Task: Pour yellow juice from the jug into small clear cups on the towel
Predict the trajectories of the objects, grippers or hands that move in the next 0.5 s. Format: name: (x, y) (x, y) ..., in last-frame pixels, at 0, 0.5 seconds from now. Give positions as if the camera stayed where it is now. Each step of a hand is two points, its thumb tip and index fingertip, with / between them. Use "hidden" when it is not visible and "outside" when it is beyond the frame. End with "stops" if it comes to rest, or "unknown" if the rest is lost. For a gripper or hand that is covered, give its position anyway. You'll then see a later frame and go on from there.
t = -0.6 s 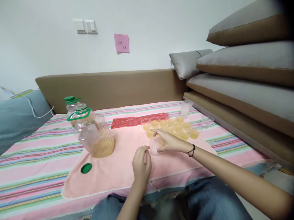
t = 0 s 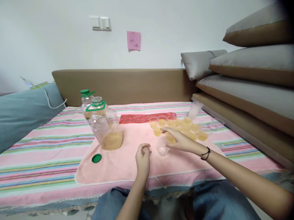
left hand: (148, 148)/(150, 146) (110, 141)/(105, 137)
right hand: (168, 143)/(160, 131) (133, 118)/(128, 119)

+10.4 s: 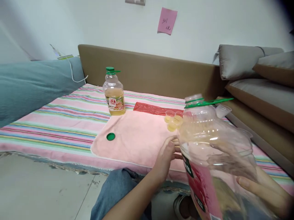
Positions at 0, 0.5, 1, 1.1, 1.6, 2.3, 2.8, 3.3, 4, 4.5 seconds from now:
open clear juice jug with green handle: (218, 165) (159, 112) (129, 109) (126, 109) (124, 111) (124, 108) stops
small clear plastic cup: hidden hidden (175, 146) (175, 146) (175, 146) (175, 146) (175, 142) (175, 132) stops
left hand: (170, 140)/(180, 137) (119, 131)/(123, 127) unknown
right hand: (231, 174)/(216, 147) (156, 126)/(164, 113) (128, 118)/(137, 109) (126, 119)/(134, 110) (124, 122)/(133, 109) (201, 138)/(195, 138) (191, 144)/(186, 143) (183, 145)/(180, 135) stops

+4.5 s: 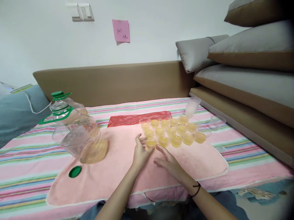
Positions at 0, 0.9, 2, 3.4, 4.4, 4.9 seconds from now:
small clear plastic cup: (216, 123) (216, 123) (213, 121) (162, 161) (152, 166) (145, 169)
left hand: (154, 147)/(142, 134) (151, 145)/(141, 135) (181, 182)/(181, 179) (142, 171)/(144, 159) (62, 152)/(47, 149) (57, 151)/(70, 148)
right hand: (156, 159)/(156, 146) (179, 148)/(180, 148) (209, 120)/(218, 117) (159, 170)/(164, 152) (138, 155)/(142, 138) (84, 153)/(97, 135)

